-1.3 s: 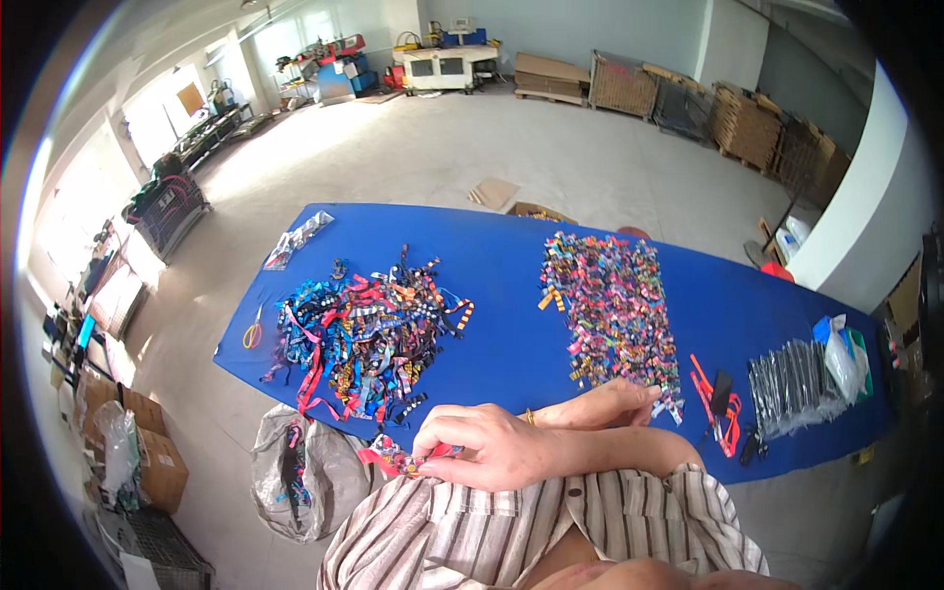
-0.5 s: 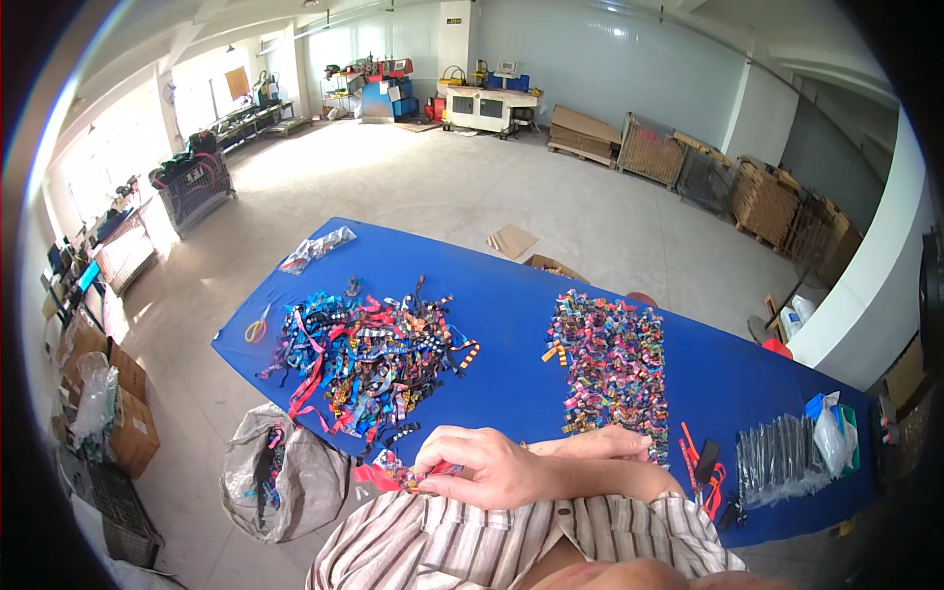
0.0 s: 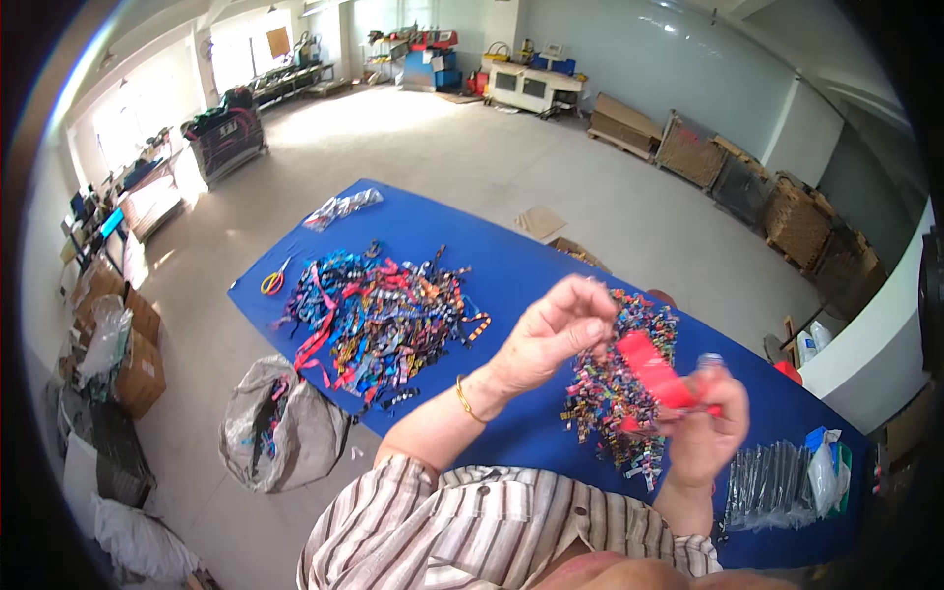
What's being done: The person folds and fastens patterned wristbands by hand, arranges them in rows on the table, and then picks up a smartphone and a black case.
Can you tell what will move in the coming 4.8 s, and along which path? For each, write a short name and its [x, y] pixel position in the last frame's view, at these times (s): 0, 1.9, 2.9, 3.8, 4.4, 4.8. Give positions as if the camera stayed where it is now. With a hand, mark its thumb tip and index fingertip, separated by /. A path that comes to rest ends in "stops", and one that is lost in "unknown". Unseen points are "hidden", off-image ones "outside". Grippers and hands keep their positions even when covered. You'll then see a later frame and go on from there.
red floral-patterned wristband: [652, 369] [582, 356] [586, 369] [580, 379] [571, 378] [569, 382]
left hand: [602, 330]/[609, 314] [582, 372]/[583, 362] [582, 369]/[582, 374] [566, 364]/[577, 372] [565, 359]/[571, 375] [564, 367]/[554, 378]
right hand: [684, 407]/[697, 397] [600, 366]/[600, 365] [609, 381]/[606, 364] [605, 371]/[595, 361] [595, 378]/[591, 362] [588, 383]/[588, 367]

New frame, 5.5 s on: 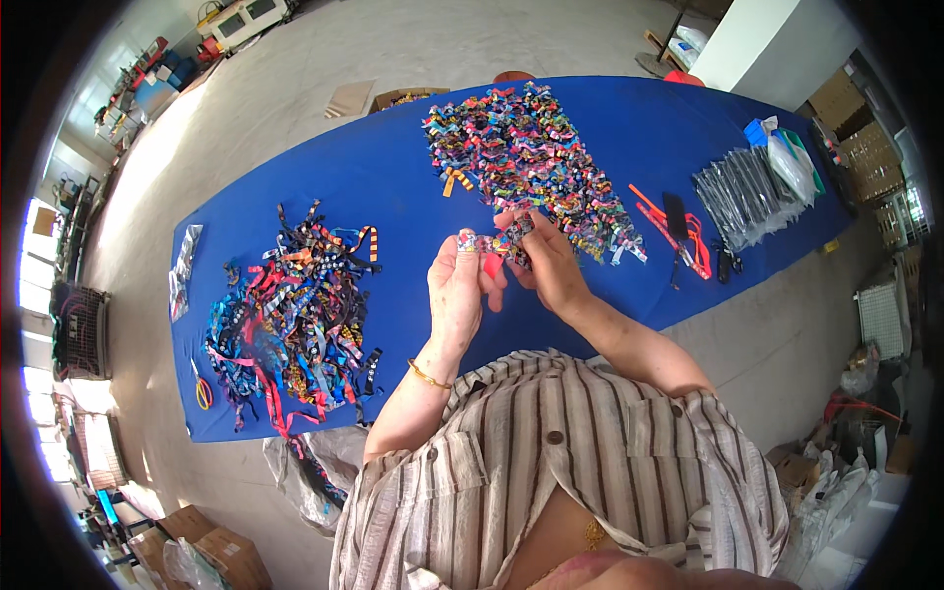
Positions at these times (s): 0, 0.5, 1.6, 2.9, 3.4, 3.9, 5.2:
red floral-patterned wristband: [494, 246] [501, 246] [490, 260] [481, 275] [464, 290] [460, 253] [454, 188]
left hand: [465, 233]/[486, 247] [472, 235]/[498, 244] [495, 267]/[493, 275] [472, 293]/[466, 275] [442, 319]/[421, 315] [451, 332]/[418, 325] [452, 333]/[421, 328]
right hand: [524, 222]/[502, 224] [530, 217]/[502, 236] [503, 265]/[506, 260] [501, 269]/[505, 267] [477, 282]/[479, 283] [469, 245]/[474, 243] [467, 184]/[469, 177]

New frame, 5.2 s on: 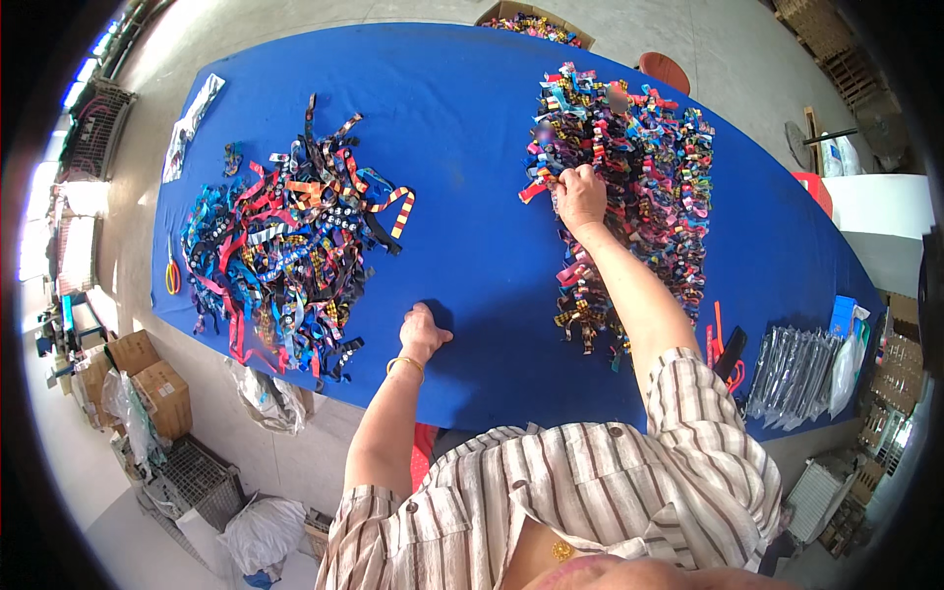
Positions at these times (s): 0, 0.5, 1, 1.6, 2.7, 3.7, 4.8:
left hand: [450, 338]/[420, 312] [450, 333]/[421, 306] [442, 322]/[424, 311] [451, 367]/[449, 359] [449, 357]/[446, 349] [468, 466]/[471, 461] [395, 426]/[393, 420]
right hand: [557, 185]/[563, 180] [537, 278]/[547, 272] [569, 425]/[576, 407] [563, 430]/[577, 393] [570, 418]/[565, 380] [589, 422]/[575, 387] [575, 429]/[584, 398]

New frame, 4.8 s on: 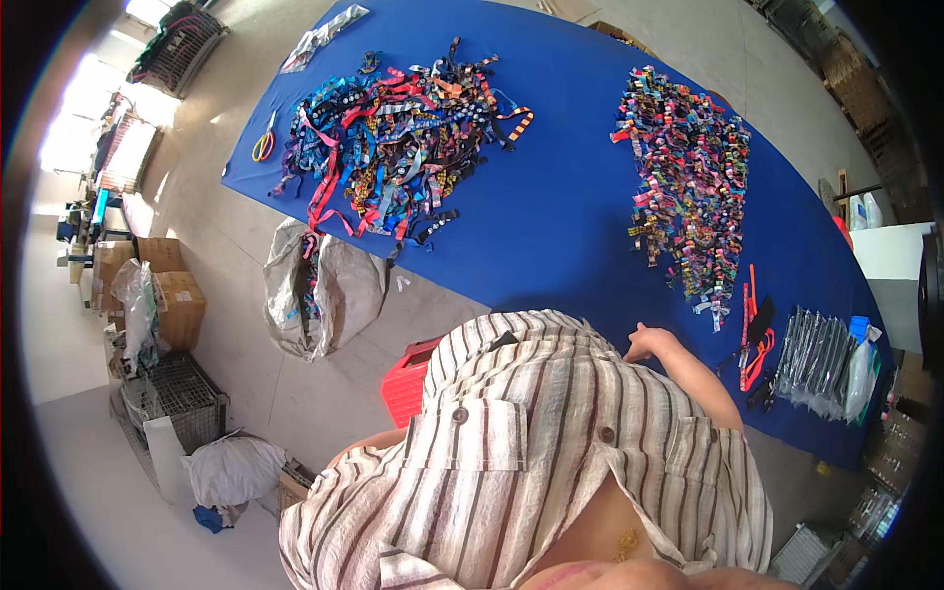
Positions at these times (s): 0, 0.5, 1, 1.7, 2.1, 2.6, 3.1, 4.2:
black wristband with white pattern: [437, 226] [437, 226] [447, 220] [544, 223] [533, 217] [552, 193] [560, 173] [572, 177]
left hand: [442, 340]/[440, 335] [423, 273]/[425, 278] [435, 234]/[431, 219] [532, 230]/[536, 231] [524, 227]/[529, 219] [515, 191]/[516, 196] [502, 176]/[504, 182] [536, 193]/[545, 193]
right hand: [624, 364]/[632, 342] [620, 360]/[636, 345] [614, 350]/[631, 350] [527, 234]/[531, 211] [532, 230]/[538, 235] [563, 204]/[553, 211] [617, 182]/[604, 189] [578, 198]/[557, 195]

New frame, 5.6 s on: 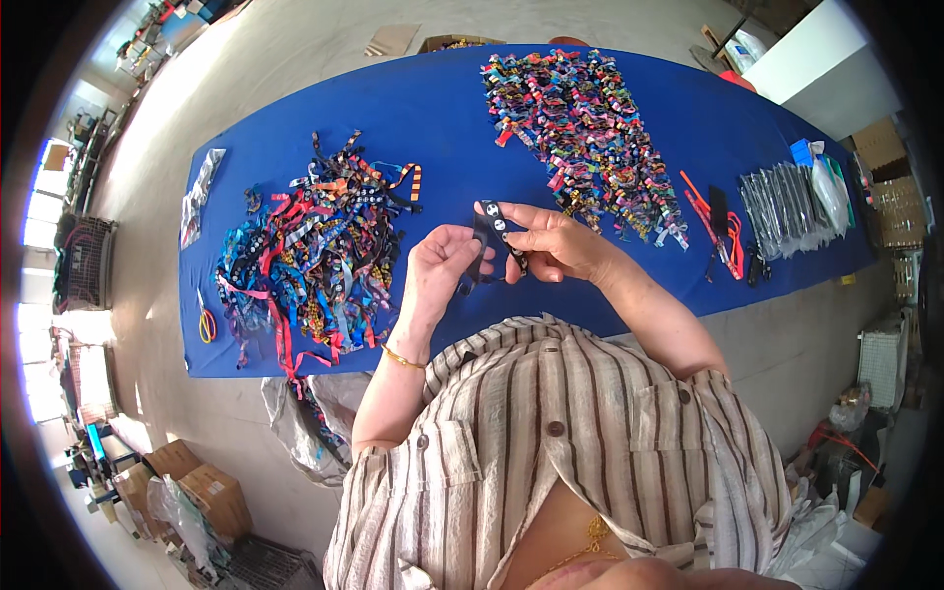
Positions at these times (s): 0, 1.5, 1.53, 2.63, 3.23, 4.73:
black wristband with white pattern: [496, 221] [499, 271] [498, 269] [490, 260] [475, 245] [495, 241]
left hand: [475, 242]/[479, 237] [500, 248]/[496, 254] [498, 245]/[494, 252] [493, 246]/[492, 254] [458, 226]/[464, 231] [495, 247]/[493, 254]
right hand: [513, 235]/[483, 208] [494, 232]/[492, 225] [494, 231]/[492, 224] [490, 239]/[487, 230] [493, 278]/[479, 253] [489, 232]/[491, 234]

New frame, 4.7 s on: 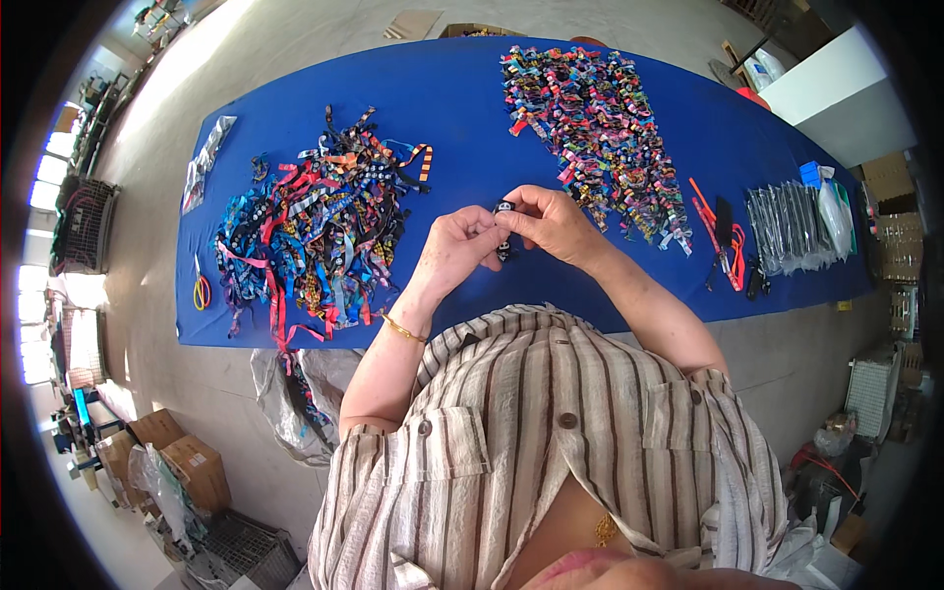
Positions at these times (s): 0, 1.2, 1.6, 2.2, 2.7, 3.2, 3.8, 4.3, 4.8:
black wristband with white pattern: [504, 224] [501, 242] [485, 209] [474, 200] [484, 196] [527, 216] [581, 224] [581, 228] [531, 210]
left hand: [504, 230]/[501, 237] [507, 226]/[499, 228] [482, 202]/[479, 207] [463, 184]/[467, 185] [471, 189]/[471, 193] [515, 208]/[517, 210] [584, 220]/[576, 228] [582, 221]/[572, 232] [515, 191]/[511, 198]
right hand: [499, 215]/[501, 217] [503, 208]/[508, 213] [495, 245]/[490, 231] [511, 214]/[509, 208] [515, 197]/[507, 199] [532, 199]/[529, 213] [588, 217]/[583, 226] [591, 234]/[586, 237] [551, 213]/[550, 214]

